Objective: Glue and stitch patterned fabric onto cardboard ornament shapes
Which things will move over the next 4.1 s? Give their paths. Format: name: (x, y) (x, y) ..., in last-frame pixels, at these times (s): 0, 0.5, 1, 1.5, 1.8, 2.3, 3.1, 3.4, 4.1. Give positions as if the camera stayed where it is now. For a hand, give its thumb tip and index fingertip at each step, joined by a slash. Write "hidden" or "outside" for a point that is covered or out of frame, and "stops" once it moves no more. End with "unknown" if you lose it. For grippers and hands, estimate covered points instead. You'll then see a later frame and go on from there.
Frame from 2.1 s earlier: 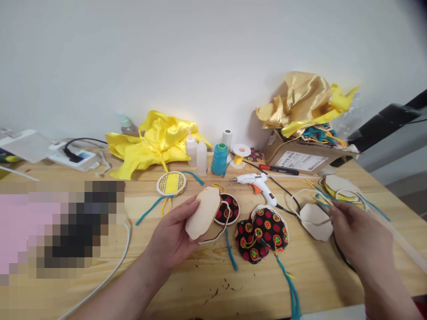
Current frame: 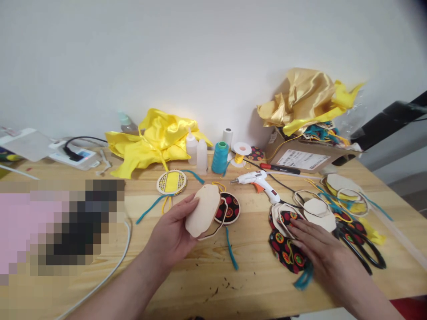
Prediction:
scalloped cardboard shape: (203, 211) (198, 208) (211, 219) (272, 200) (260, 260) (221, 281) (217, 277) stops
scalloped outline frame: (213, 221) (212, 217) (213, 220) (214, 223) (196, 288) (187, 280) stops
black patterned fabric piece: (293, 226) (326, 217) (259, 244) (261, 248) stops
left hand: (201, 202)/(206, 195) (200, 200)/(203, 194) (208, 208)/(213, 199) (203, 202)/(206, 200) (217, 247)/(219, 258) (210, 222)/(209, 225) (214, 209)/(208, 196) (215, 211)/(210, 199) (230, 225)/(220, 195)
right hand: (299, 240)/(287, 228) (326, 236)/(315, 220) (254, 245)/(246, 217) (283, 196)/(278, 200) (261, 230)/(257, 239) (233, 253)/(234, 263) (250, 202)/(245, 203) (239, 206)/(239, 202) (231, 227)/(227, 199)

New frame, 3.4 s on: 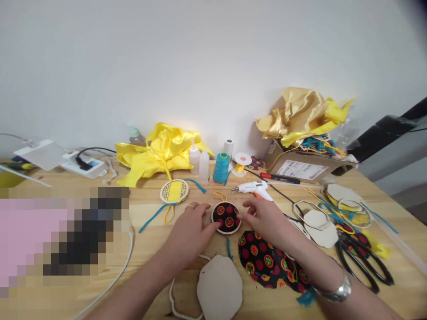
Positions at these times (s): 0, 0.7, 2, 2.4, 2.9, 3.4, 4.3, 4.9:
round patterned fabric ornament: (225, 218) (228, 218) (227, 216) (226, 217) (225, 217) (225, 218) (247, 206) (241, 201)
left hand: (217, 220)/(212, 208) (231, 234)/(222, 204) (229, 232)/(222, 205) (227, 232)/(220, 204) (226, 233)/(220, 204) (226, 233)/(220, 202) (235, 218)/(233, 198) (225, 212)/(228, 203)
right hand: (240, 215)/(241, 212) (233, 237)/(229, 208) (237, 204)/(241, 215) (237, 205)/(243, 215) (232, 207)/(239, 213) (233, 205)/(239, 214) (250, 204)/(244, 210) (244, 211)/(239, 215)

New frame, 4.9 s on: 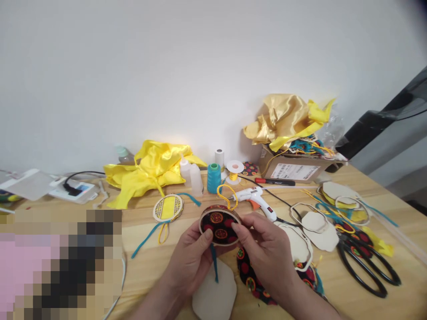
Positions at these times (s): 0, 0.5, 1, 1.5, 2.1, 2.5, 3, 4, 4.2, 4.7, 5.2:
round patterned fabric ornament: (220, 226) (215, 227) (201, 217) (205, 218) (205, 224) (207, 221) (208, 220) (208, 219) (208, 218) (206, 217) (205, 216)
white hot glue gun: (252, 196) (252, 196) (249, 195) (266, 190) (263, 189) (264, 206) (263, 194) (256, 196) (256, 197) (255, 202) (287, 182)
left hand: (216, 228)/(220, 218) (216, 229)/(215, 220) (203, 218)/(201, 211) (204, 220)/(205, 214) (202, 223)/(206, 222) (205, 222)/(209, 220) (208, 221)/(210, 215) (207, 222)/(208, 214) (208, 221)/(209, 214) (204, 216)/(207, 210) (204, 216)/(206, 211)
right hand: (236, 225)/(231, 230) (251, 209)/(247, 205) (261, 202)/(261, 206) (277, 204)/(271, 201) (276, 210)/(260, 204) (279, 215)/(270, 224) (264, 204)/(256, 206) (257, 205)/(254, 207) (257, 207)/(253, 206) (255, 212)/(250, 208) (279, 198)/(273, 196)

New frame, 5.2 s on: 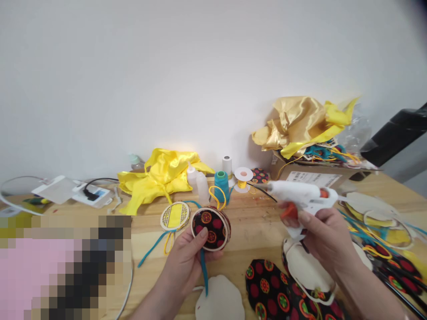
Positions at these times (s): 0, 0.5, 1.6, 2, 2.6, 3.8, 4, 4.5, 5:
round patterned fabric ornament: (211, 228) (224, 240) (231, 245) (239, 243) (241, 247) (231, 233) stops
white hot glue gun: (302, 196) (285, 232) (269, 265) (280, 233) (273, 220) (269, 216) stops
left hand: (210, 228)/(212, 222) (225, 240)/(225, 233) (231, 253)/(233, 240) (228, 247)/(230, 237) (234, 254)/(229, 224) (226, 240)/(214, 213) (228, 242)/(213, 213) (231, 246)/(215, 213) (230, 251)/(222, 218)
right hand: (293, 214)/(286, 210) (259, 238)/(256, 230) (256, 260)/(260, 258) (257, 236)/(261, 233) (255, 231)/(254, 226) stops

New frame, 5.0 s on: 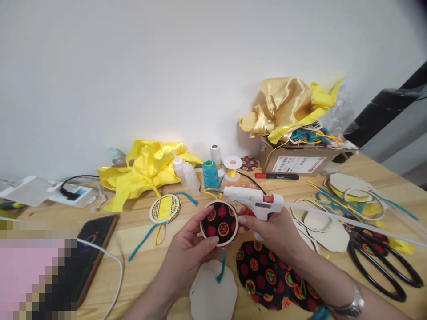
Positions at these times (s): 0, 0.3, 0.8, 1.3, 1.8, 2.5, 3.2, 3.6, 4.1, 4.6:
round patterned fabric ornament: (219, 223) (203, 210) (198, 207) (198, 207) (199, 208) (203, 210) stops
white hot glue gun: (256, 200) (263, 198) (258, 218) (257, 219) (256, 221) (260, 217) (256, 239) (264, 214) (259, 224) (256, 226)
left hand: (218, 237)/(211, 207) (202, 222)/(196, 197) (198, 217)/(191, 194) (199, 216)/(191, 194) (199, 217)/(191, 195) (201, 222)/(194, 196) (199, 217)/(191, 196) stops
right hand: (238, 216)/(242, 213) (253, 207)/(250, 210) (245, 226)/(263, 237) (246, 227)/(261, 238) (248, 230)/(261, 241) (249, 226)/(265, 235) (258, 236)/(263, 241) (252, 222)/(268, 230) (250, 233)/(268, 241) (250, 236)/(266, 243)

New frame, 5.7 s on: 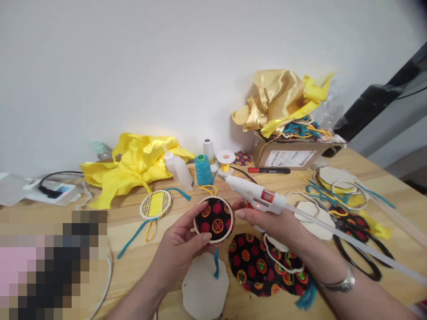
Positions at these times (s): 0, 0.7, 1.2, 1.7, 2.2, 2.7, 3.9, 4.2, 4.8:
round patterned fabric ornament: (214, 220) (218, 223) (217, 224) (219, 225) (224, 232) stops
white hot glue gun: (257, 194) (250, 200) (252, 200) (250, 197) (256, 198) (258, 201) stops
left hand: (212, 235)/(205, 204) (216, 239)/(210, 208) (216, 237)/(211, 211) (215, 239)/(215, 214) (215, 243)/(226, 226) (215, 244)/(211, 218) (214, 246)/(217, 216) (213, 244)/(222, 219) (214, 246)/(226, 224)
right hand: (235, 211)/(236, 210) (232, 219)/(241, 216) (231, 218)/(238, 218) (231, 217)/(235, 216) (233, 218)/(238, 214) stops

